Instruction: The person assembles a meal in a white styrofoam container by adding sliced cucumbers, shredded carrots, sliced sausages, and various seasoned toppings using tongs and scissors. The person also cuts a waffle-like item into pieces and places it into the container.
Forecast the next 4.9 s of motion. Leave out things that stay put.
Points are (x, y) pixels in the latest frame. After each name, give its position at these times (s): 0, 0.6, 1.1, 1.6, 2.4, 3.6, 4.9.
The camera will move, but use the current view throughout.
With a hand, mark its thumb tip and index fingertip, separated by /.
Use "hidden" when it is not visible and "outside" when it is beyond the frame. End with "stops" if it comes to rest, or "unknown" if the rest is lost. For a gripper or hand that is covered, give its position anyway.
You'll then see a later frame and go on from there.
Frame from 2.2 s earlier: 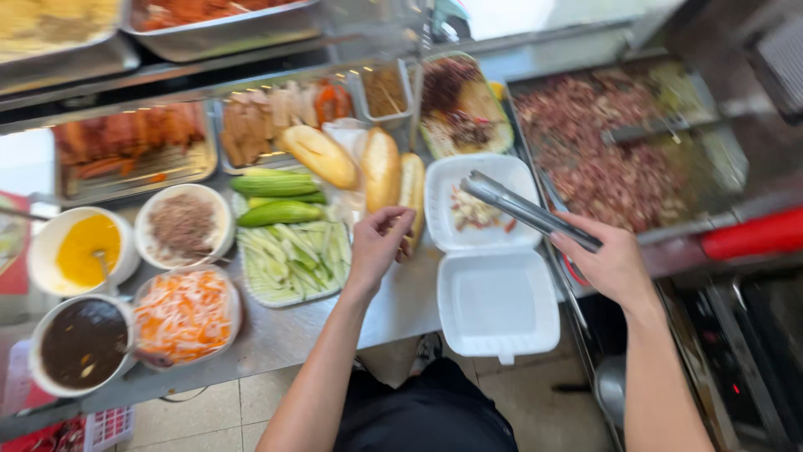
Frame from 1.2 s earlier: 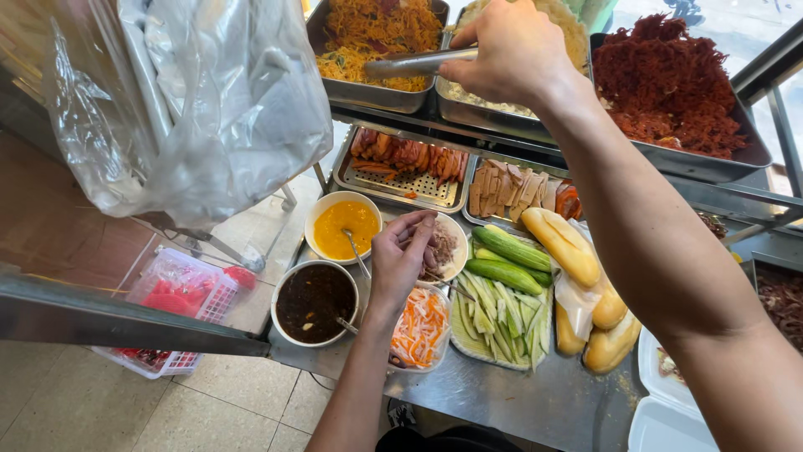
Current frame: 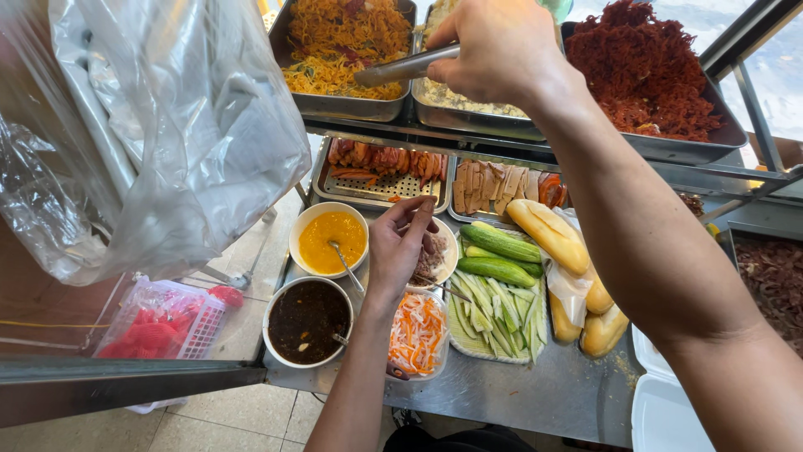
metal tongs: (420, 64) (494, 59) outside (797, 408) (798, 360) (428, 40) (515, 54)
pinch of yellow shredded topping: (366, 80) (408, 41) (697, 246) (709, 345) stops
left hand: (431, 206)/(435, 199) (483, 206)/(493, 203) (612, 310)/(615, 291) (661, 362)/(654, 357) (672, 318)/(669, 320) (443, 199)/(446, 193) (485, 203)/(501, 208)
right hand: (433, 69)/(432, 43) (518, 70)/(523, 49) outside outside outside (450, 50)/(452, 22) (545, 69)/(550, 45)

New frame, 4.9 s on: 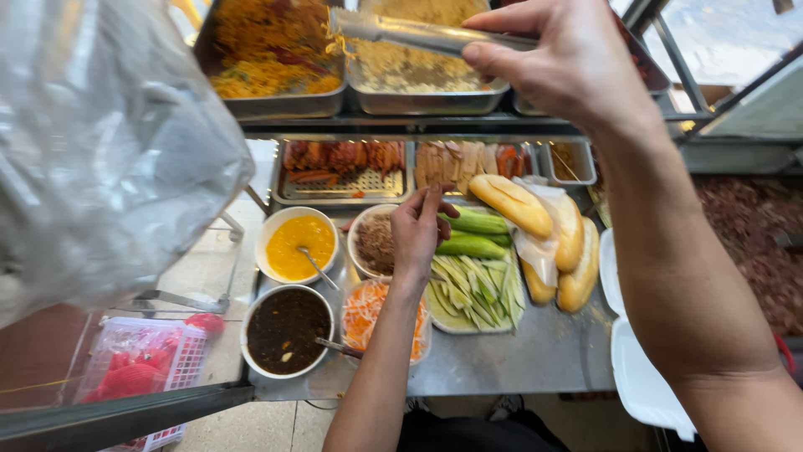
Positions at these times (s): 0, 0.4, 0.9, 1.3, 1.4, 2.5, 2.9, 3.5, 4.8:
metal tongs: (433, 36) (748, 261) (730, 310) (727, 306) (733, 285) (585, 144) (605, 156) (737, 277) (713, 161)
pinch of yellow shredded topping: (336, 38) (653, 213) (649, 279) (635, 268) stops
left hand: (436, 185)/(453, 187) (557, 251)/(570, 262) (621, 287)/(616, 284) (598, 270)/(597, 274) (586, 264)/(587, 267) (544, 238)/(547, 236) (569, 244)/(570, 243) (613, 277)/(616, 283) (512, 193)/(499, 159)
right hand: (463, 49)/(465, 23) (779, 292)/(781, 270) (755, 340)/(755, 324) (759, 332)/(753, 313) (764, 309)/(754, 291) (591, 152)/(589, 141) (610, 162)/(613, 150) (766, 299)/(765, 279) (750, 201)/(758, 163)

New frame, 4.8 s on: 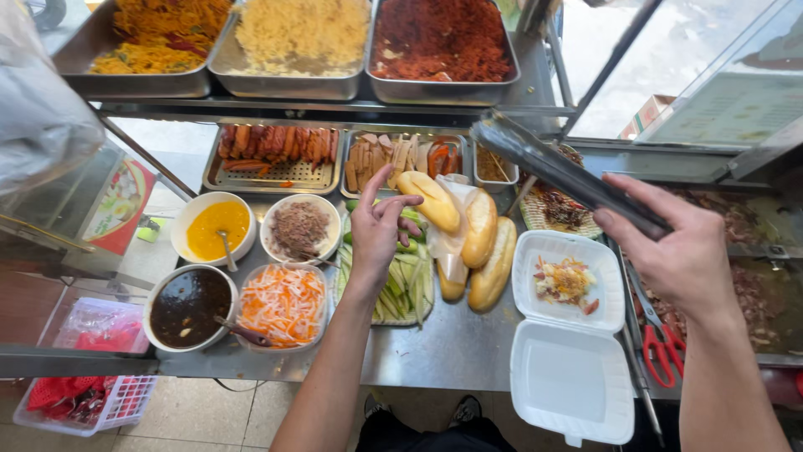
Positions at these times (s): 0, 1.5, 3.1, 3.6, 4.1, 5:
metal tongs: (571, 177) (466, 39) hidden (632, 207) (644, 325) (632, 196)
pinch of red shredded topping: hidden hidden hidden (543, 158) (563, 278) (563, 278)
left hand: (399, 200)/(393, 168) (392, 211)/(400, 203) (408, 204)/(419, 200) (439, 238)/(448, 237) (511, 289)/(514, 289) (442, 218)/(456, 220)
right hand: (600, 217)/(612, 180) (494, 41)/(515, 47) unknown

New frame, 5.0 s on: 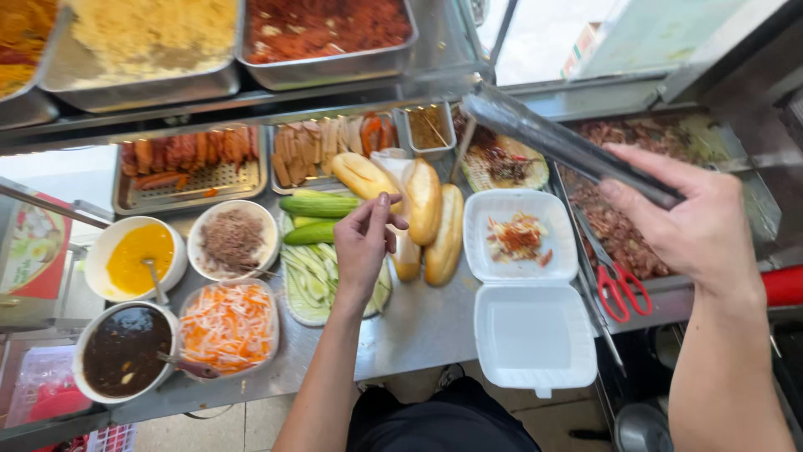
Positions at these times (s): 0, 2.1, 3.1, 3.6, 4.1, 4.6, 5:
metal tongs: (571, 147) outside outside outside (613, 236) (568, 265) (570, 262)
pinch of red shredded topping: hidden hidden hidden hidden (536, 194) (529, 233) (522, 228)
left hand: (384, 201)/(401, 199) (338, 206)/(351, 199) (359, 204)/(372, 199) (389, 212)/(401, 209) (427, 247)/(438, 247) (503, 266)/(506, 268) (510, 267)/(512, 266)
right hand: (601, 188)/(611, 148) outside outside (477, 3)/(485, 9) (627, 263)/(639, 242) (593, 290)/(600, 270) (608, 292)/(612, 269)

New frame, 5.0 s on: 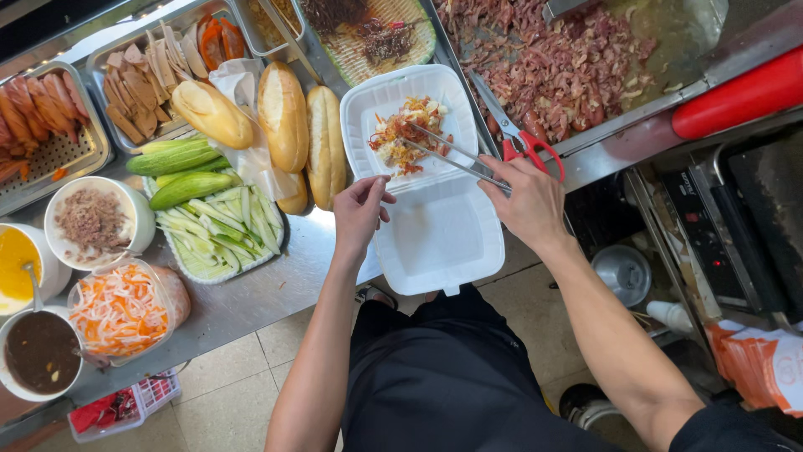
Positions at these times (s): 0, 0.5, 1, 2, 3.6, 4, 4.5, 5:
metal tongs: (458, 157) (519, 105) (457, 78) (521, 76) stops
clear plastic jar of orange seasoning: hidden hidden hidden hidden outside (290, 258) (311, 266) (279, 292)
round pink jar lid: hidden hidden hidden hidden hidden (321, 224) (336, 263) (294, 211)
small white plastic spoon: hidden hidden hidden hidden outside (278, 286) (269, 292) (261, 298)
left hand: (382, 181)/(391, 177) (354, 167)/(376, 165) (330, 192)/(327, 169) (218, 195)/(181, 168) outside (227, 276)/(255, 225) (250, 256)/(293, 231) (186, 276)/(248, 239)
right hand: (483, 186)/(485, 158) (536, 143)/(552, 121) (472, 123)/(482, 101) (484, 104)/(492, 83) outside (285, 253)/(310, 173) (348, 300)/(308, 208) (296, 197)/(274, 169)

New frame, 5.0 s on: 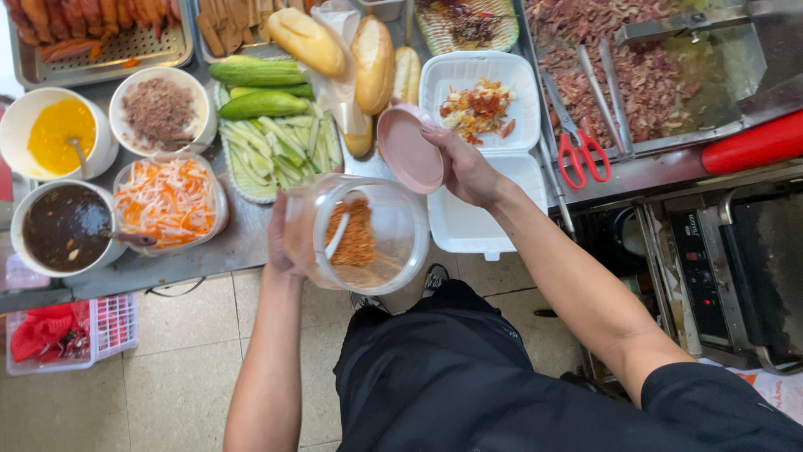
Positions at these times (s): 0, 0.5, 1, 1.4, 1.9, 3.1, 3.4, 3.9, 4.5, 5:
clear plastic jar of orange seasoning: (354, 234) (363, 203) (377, 210) (372, 205) (379, 156) (395, 136) (423, 166) (395, 145) (385, 145) (388, 147)
round pink jar lid: (410, 149) (339, 128) (352, 141) (351, 142) (345, 104) (343, 106) (389, 108) (348, 109) (337, 115) (341, 120)
small white plastic spoon: (336, 235) (340, 213) (358, 214) (372, 204) (411, 160) (477, 96) (419, 165) (450, 119) (505, 103) (515, 90)
left hand: (278, 194)/(335, 178) (289, 181)/(311, 147) (310, 191)/(323, 155) (303, 178)/(327, 155) (303, 151)/(329, 132) (330, 150)/(332, 130) (361, 148)/(360, 129) (323, 159)/(345, 139) (312, 161)/(339, 139) (317, 160)/(338, 140)
right hand: (427, 131)/(397, 109) (381, 208)/(388, 220) (356, 229)/(367, 223) (380, 211)/(378, 205) (425, 154)/(426, 161) (510, 114)/(509, 108) (441, 174)/(436, 165) (477, 108)/(473, 117) (514, 116)/(514, 111) (543, 94)/(533, 96)

